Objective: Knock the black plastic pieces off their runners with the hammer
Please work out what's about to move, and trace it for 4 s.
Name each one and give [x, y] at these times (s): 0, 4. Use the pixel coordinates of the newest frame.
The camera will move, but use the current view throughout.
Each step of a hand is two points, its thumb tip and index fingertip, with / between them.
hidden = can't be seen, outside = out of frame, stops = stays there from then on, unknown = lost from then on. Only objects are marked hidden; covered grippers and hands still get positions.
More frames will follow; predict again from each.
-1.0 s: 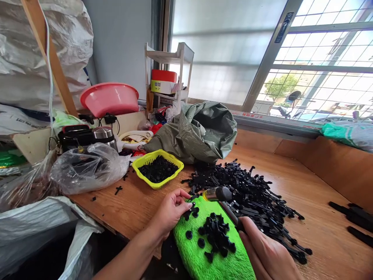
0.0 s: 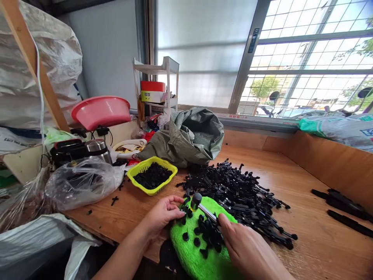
black plastic runner with pieces: [185, 212] [186, 250]
left hand: [189, 215]/[184, 204] [189, 236]/[193, 236]

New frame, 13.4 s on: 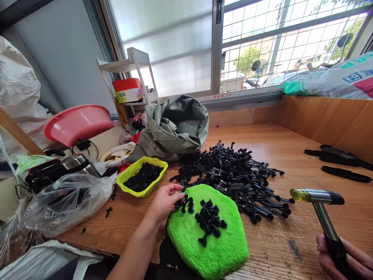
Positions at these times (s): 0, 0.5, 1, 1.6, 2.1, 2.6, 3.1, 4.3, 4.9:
yellow and black mallet hammer: hidden hidden hidden [210, 187] [210, 190] [215, 197] [210, 193] [212, 188] [204, 198]

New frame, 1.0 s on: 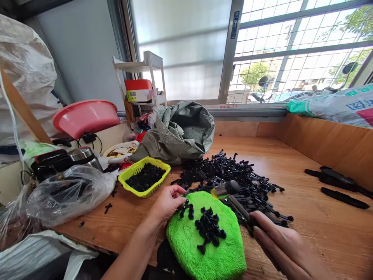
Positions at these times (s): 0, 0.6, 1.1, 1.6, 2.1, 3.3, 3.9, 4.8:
yellow and black mallet hammer: hidden [213, 195] [212, 198] [217, 206] [213, 201] [215, 197] [205, 206] [237, 212]
left hand: [187, 201]/[187, 195] [186, 201]/[189, 197] [187, 201]/[189, 197] [189, 200]/[188, 195] [189, 199]/[188, 196] [187, 200]/[190, 197] [186, 200]/[190, 198] [196, 206]/[189, 195]

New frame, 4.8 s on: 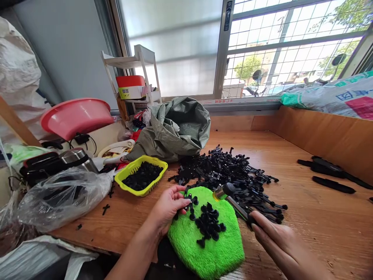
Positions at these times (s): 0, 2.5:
yellow and black mallet hammer: [234, 205] [231, 219]
black plastic runner with pieces: [188, 204] [187, 230]
left hand: [195, 202]/[187, 191] [191, 219]/[195, 219]
right hand: [254, 223]/[247, 228] [261, 248]/[245, 243]

